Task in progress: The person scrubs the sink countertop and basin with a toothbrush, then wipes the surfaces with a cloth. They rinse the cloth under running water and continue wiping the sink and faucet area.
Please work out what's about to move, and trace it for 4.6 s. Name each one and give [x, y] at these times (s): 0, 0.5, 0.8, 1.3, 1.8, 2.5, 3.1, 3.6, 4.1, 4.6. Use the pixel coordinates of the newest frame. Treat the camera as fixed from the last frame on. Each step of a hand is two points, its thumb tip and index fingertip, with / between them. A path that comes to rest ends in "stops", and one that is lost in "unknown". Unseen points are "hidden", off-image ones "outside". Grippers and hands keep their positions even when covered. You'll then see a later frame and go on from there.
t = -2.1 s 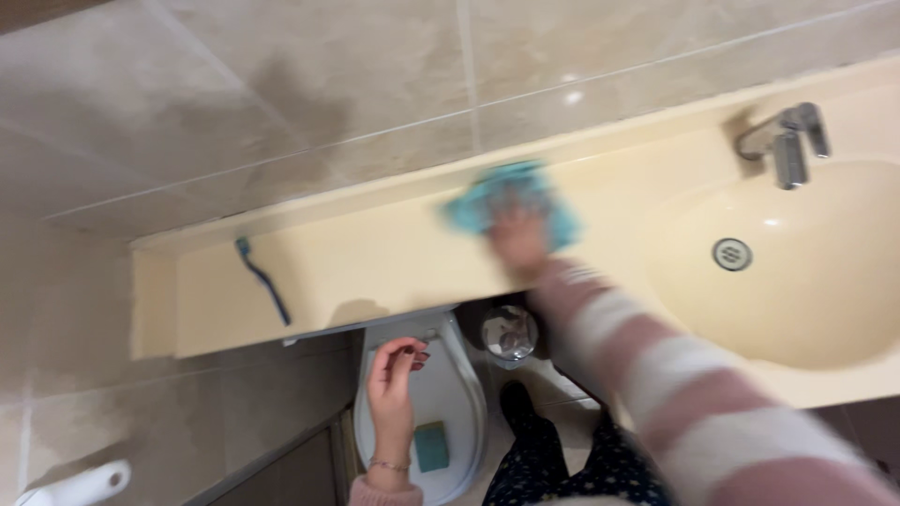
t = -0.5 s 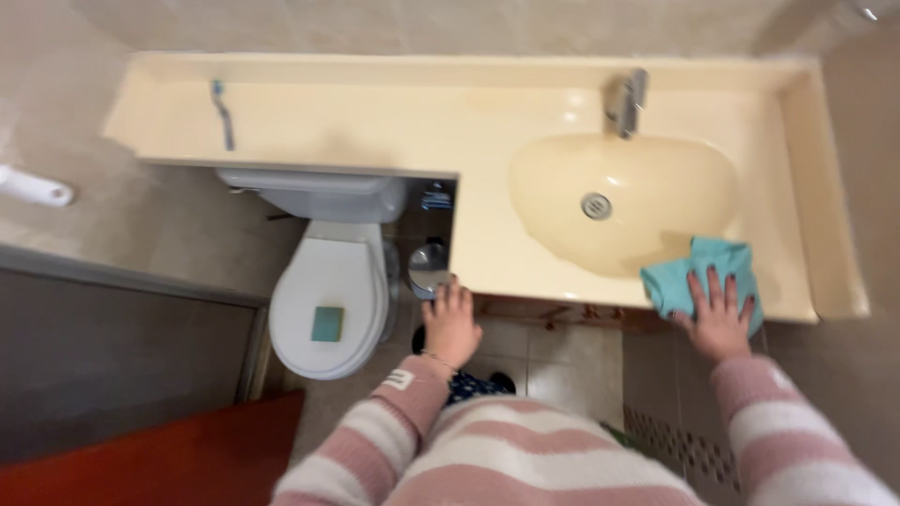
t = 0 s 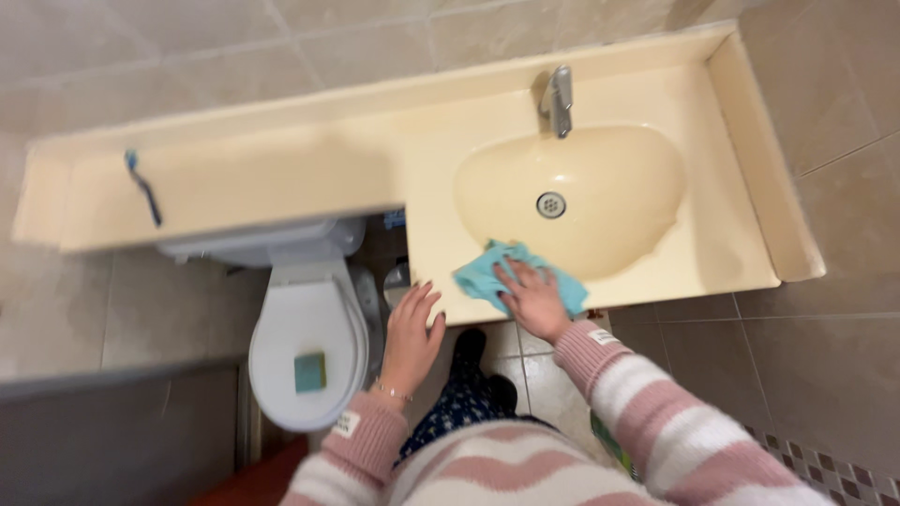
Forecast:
teal cleaning cloth: [515, 277] [588, 271] [522, 265] [595, 186] [524, 205] [498, 184] [508, 221] [514, 234] [586, 224] [581, 220]
left hand: [442, 313]/[438, 291] [563, 118]/[574, 96] [590, 92]/[571, 80] [464, 167]/[469, 142] [476, 253]/[479, 236] [432, 255]/[433, 239] [424, 257]/[426, 241] [452, 264]/[456, 242] [466, 246]/[469, 223] [465, 245]/[467, 220]
right hand: [505, 297]/[500, 268] [562, 289]/[564, 275] [509, 276]/[506, 261] [572, 218]/[570, 190] [512, 217]/[514, 190] [485, 178]/[494, 156] [512, 243]/[511, 218] [510, 242]/[512, 215] [580, 247]/[569, 227] [572, 244]/[561, 224]

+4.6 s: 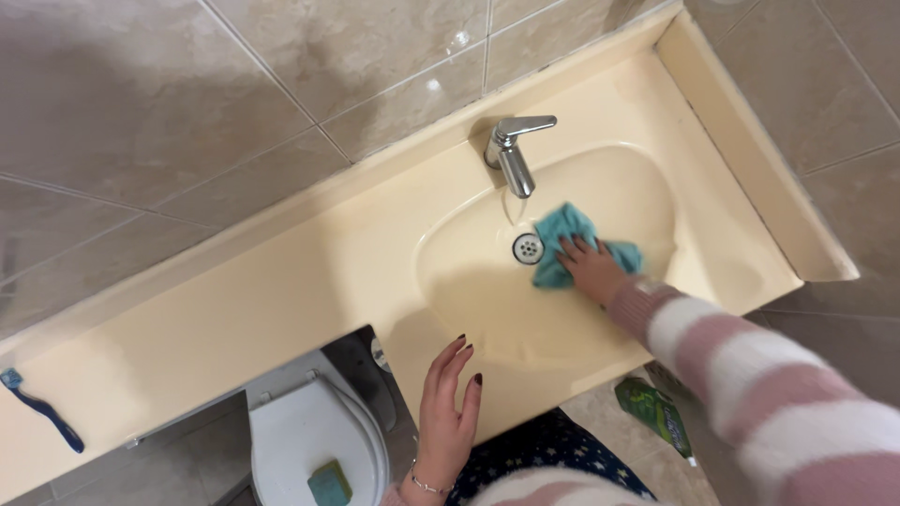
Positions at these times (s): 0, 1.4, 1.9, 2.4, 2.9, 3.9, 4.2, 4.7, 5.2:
teal cleaning cloth: [574, 246] [594, 190] [522, 252] [528, 241] [558, 238] [572, 259] [559, 260] [554, 269] [506, 206]
left hand: [476, 383]/[467, 350] [491, 377]/[485, 347] [490, 281]/[484, 269] [497, 219]/[492, 214] [530, 245]/[523, 237] [586, 210]/[591, 200] [529, 235]/[529, 227] [505, 250]/[484, 226] [488, 226]/[486, 215]
right hand: [573, 276]/[554, 255] [602, 227]/[571, 214] [532, 239]/[519, 233] [562, 220]/[549, 217] [576, 227]/[558, 224] [548, 266]/[544, 247] [565, 278]/[562, 251] [590, 244]/[574, 240] [501, 166]/[518, 164]

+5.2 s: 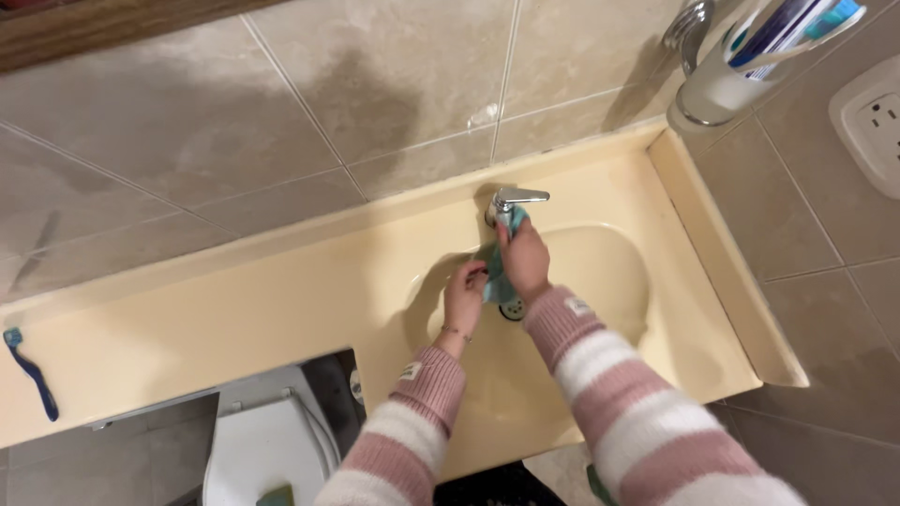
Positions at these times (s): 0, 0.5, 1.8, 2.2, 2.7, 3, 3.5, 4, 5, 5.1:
teal cleaning cloth: [501, 264] [512, 242] [511, 258] [490, 256] [499, 266] [519, 286] [516, 300] [535, 324] [580, 300] [569, 308]
left hand: [483, 279]/[482, 269] [463, 300]/[461, 290] [479, 247]/[474, 229] [478, 254]/[472, 231] [493, 239]/[497, 231] [500, 274]/[498, 265] [501, 295]/[504, 285] [509, 309]/[508, 283] [535, 303]/[534, 285] [533, 294]/[530, 278]
right hand: [502, 229]/[517, 230] [500, 264]/[493, 238] [537, 212]/[519, 211] [521, 251]/[499, 239] [560, 316]/[541, 307] [537, 284]/[518, 285] [519, 321]/[524, 286] [569, 299]/[564, 287] [612, 300]/[607, 289] [598, 314]/[601, 304]

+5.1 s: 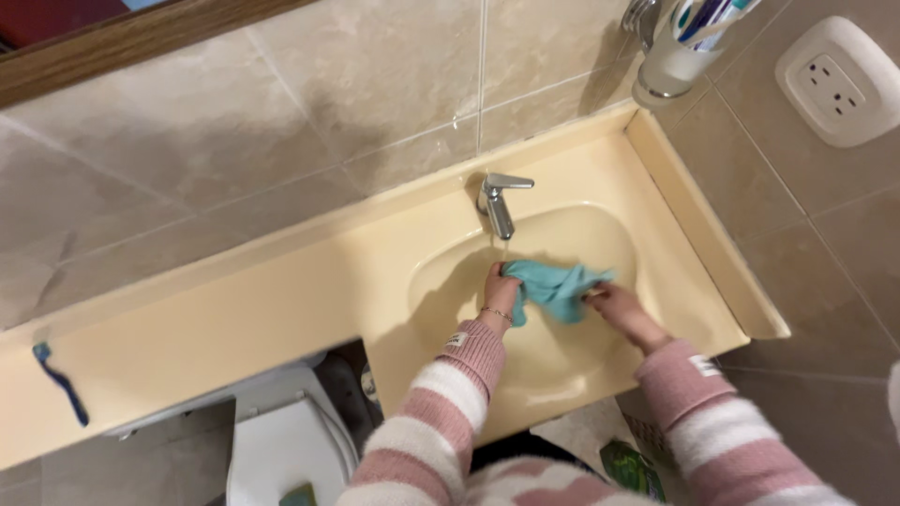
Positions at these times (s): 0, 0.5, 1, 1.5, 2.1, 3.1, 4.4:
teal cleaning cloth: [554, 288] [507, 262] [511, 262] [499, 290] [521, 304] [523, 310] [545, 271]
left hand: [520, 278]/[516, 264] [502, 259]/[496, 247] [473, 278]/[484, 277] [514, 292]/[519, 284] [519, 317]/[511, 282] [519, 313]/[517, 303] [525, 269]/[523, 253]
right hand: [581, 290]/[584, 282] [491, 271]/[505, 238] [514, 246]/[507, 244] [508, 291]/[491, 264] [525, 305]/[513, 286] [530, 319]/[533, 310] [546, 296]/[551, 292]

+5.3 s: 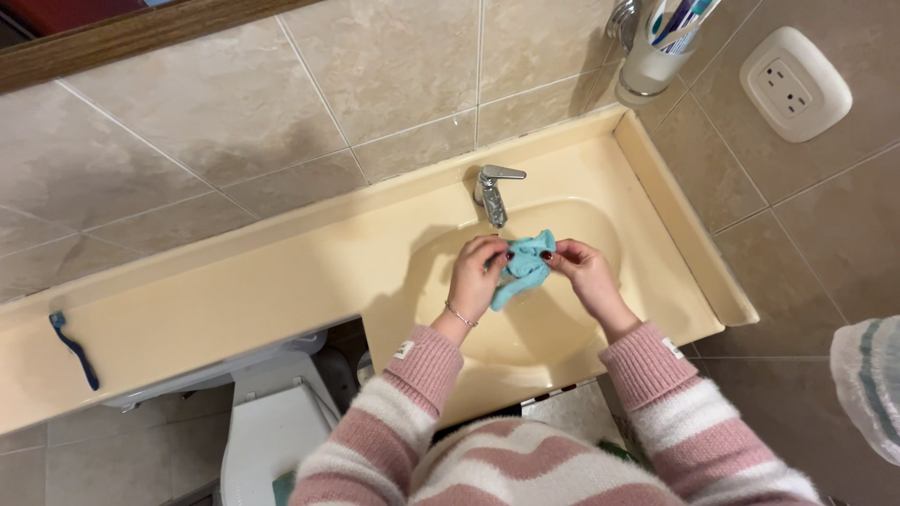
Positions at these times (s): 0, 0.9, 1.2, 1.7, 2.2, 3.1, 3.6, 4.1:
teal cleaning cloth: [525, 267] [510, 266] [527, 238] [566, 279] [587, 282] [478, 211] [497, 268] [473, 260]
left hand: [504, 256]/[503, 245] [503, 194]/[506, 182] [439, 187]/[444, 182] [543, 308]/[542, 231] [478, 301]/[480, 280] [438, 239]/[458, 240] [466, 270]/[478, 271] [413, 264]/[412, 262]
right hand: [550, 256]/[547, 255] [525, 270]/[529, 254] [599, 234]/[583, 235] [612, 256]/[581, 235] [687, 270]/[694, 251] [478, 201]/[491, 206] [509, 244]/[506, 240] [543, 230]/[529, 231]

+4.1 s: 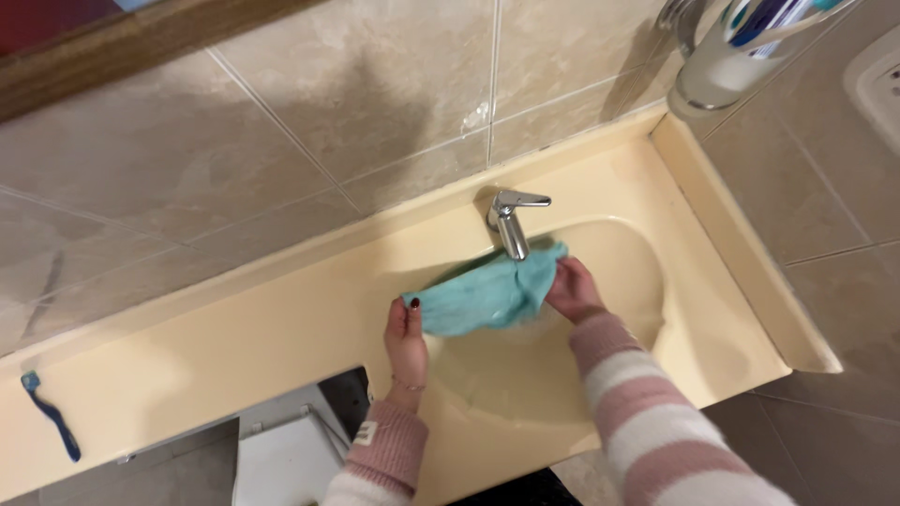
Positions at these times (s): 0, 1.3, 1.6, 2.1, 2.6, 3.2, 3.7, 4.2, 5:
teal cleaning cloth: [487, 295] [527, 273] [524, 272] [531, 289] [518, 286] [509, 269] [516, 275] [521, 277] [527, 294]
left hand: [419, 307]/[418, 303] [531, 287]/[511, 255] [505, 269]/[505, 253] [506, 302]/[517, 260] [512, 289]/[510, 279] [510, 286]/[519, 261] [510, 283]/[508, 276] [500, 297]/[515, 259] [528, 304]/[520, 300]
right hand: [565, 255]/[550, 257] [544, 277]/[537, 264] [567, 260]/[541, 262] [521, 271]/[515, 284] [522, 294]/[525, 287] [522, 304]/[528, 298] [521, 277]/[527, 274] [524, 301]/[520, 295] [534, 295]/[533, 288]

